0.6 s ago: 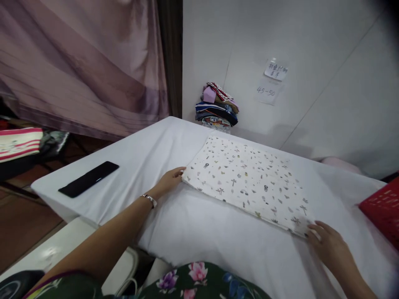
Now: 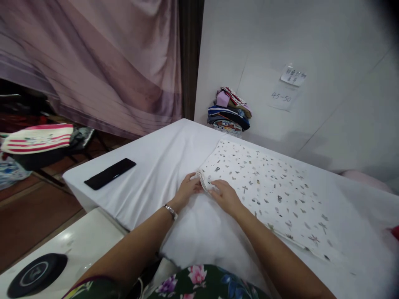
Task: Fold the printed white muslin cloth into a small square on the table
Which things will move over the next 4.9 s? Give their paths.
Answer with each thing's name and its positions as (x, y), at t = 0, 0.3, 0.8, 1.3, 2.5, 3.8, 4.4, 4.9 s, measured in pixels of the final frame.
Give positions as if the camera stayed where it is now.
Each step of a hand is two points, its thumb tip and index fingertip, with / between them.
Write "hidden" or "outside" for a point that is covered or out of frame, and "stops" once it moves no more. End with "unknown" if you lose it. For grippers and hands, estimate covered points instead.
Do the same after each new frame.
left hand: (201, 179)/(197, 173) (201, 180)/(200, 180) (203, 180)/(201, 183) (203, 180)/(201, 185) (197, 180)/(195, 185) (198, 175)/(196, 177) stops
right hand: (211, 191)/(209, 184) (203, 182)/(199, 181) (207, 179)/(203, 183) (207, 182)/(201, 179) (206, 195)/(201, 184) (246, 203)/(241, 200) (248, 205)/(242, 205) (247, 209)/(240, 210)

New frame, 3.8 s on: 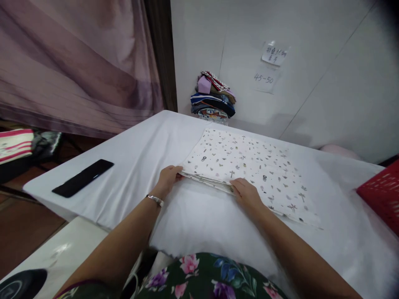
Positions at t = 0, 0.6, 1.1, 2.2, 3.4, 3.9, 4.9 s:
printed white muslin cloth: (248, 166) (248, 165) (248, 164) (246, 168) (247, 168) (245, 168) (238, 162)
left hand: (183, 167)/(181, 170) (183, 168)/(181, 170) (184, 167)/(181, 170) (178, 173)/(173, 175) (173, 178)/(172, 174) (194, 188)/(198, 186) (190, 175)/(199, 178)
right hand: (233, 187)/(228, 185) (235, 189)/(230, 190) (234, 192)/(228, 194) (231, 201)/(224, 202) (219, 193)/(210, 189) (219, 191)/(211, 189) (284, 209)/(272, 193)

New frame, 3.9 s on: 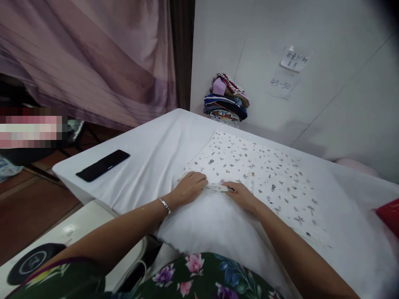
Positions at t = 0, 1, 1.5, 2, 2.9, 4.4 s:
printed white muslin cloth: (257, 173) (249, 166) (254, 165) (288, 104) (252, 172) (255, 174)
left hand: (203, 187)/(208, 186) (201, 174)/(209, 177) (206, 163)/(213, 165) (259, 48)/(251, 52) (206, 178)/(211, 183) (190, 177)/(198, 178)
right hand: (228, 193)/(220, 190) (294, 220)/(282, 202) (323, 221)/(309, 211) unknown

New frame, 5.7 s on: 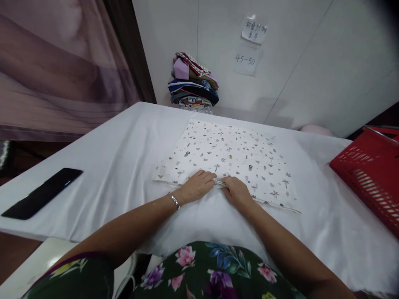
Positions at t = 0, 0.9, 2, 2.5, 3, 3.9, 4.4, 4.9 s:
printed white muslin cloth: (229, 158) (225, 155) (223, 156) (222, 155) (221, 152) (218, 150) (219, 152) (223, 152)
left hand: (211, 184)/(212, 186) (211, 187)/(211, 188) (216, 187)/(222, 189) (228, 192)/(227, 194) (226, 192)/(229, 193) (225, 192)/(229, 194) (227, 192)/(229, 194) (229, 182)/(229, 184)
right hand: (225, 186)/(221, 184) (233, 190)/(231, 190) (258, 201)/(253, 201) (260, 202)/(257, 204) (309, 208)/(304, 206) (292, 204)/(303, 213) (303, 204)/(307, 207) (307, 197)/(308, 196)

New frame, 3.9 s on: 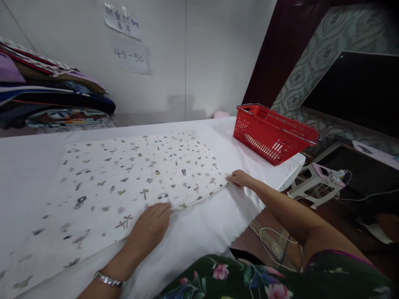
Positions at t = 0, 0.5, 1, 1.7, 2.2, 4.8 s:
printed white muslin cloth: (134, 174) (136, 177) (140, 174) (144, 178) (147, 180) (150, 147)
left hand: (165, 216)/(171, 214) (166, 215)/(170, 214) (161, 205)/(164, 205) (161, 210)/(167, 203) (157, 220)/(169, 209) (34, 193)/(70, 182)
right hand: (226, 181)/(233, 182) (231, 177)/(233, 177) (229, 171)/(230, 169) (232, 178)/(228, 175) (234, 179)/(229, 176) unknown

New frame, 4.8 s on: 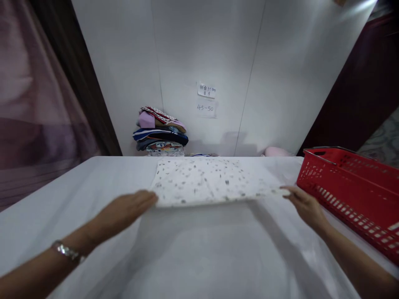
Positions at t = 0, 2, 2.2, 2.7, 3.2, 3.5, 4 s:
printed white muslin cloth: (209, 183) (211, 211) (210, 213) (207, 208) (199, 209) (199, 209) (203, 213)
left hand: (141, 204)/(157, 200) (100, 286)/(119, 263) (116, 246)/(119, 246) (129, 241)/(129, 228) (135, 252)/(142, 241) (126, 249)/(133, 241) (109, 261)/(112, 259)

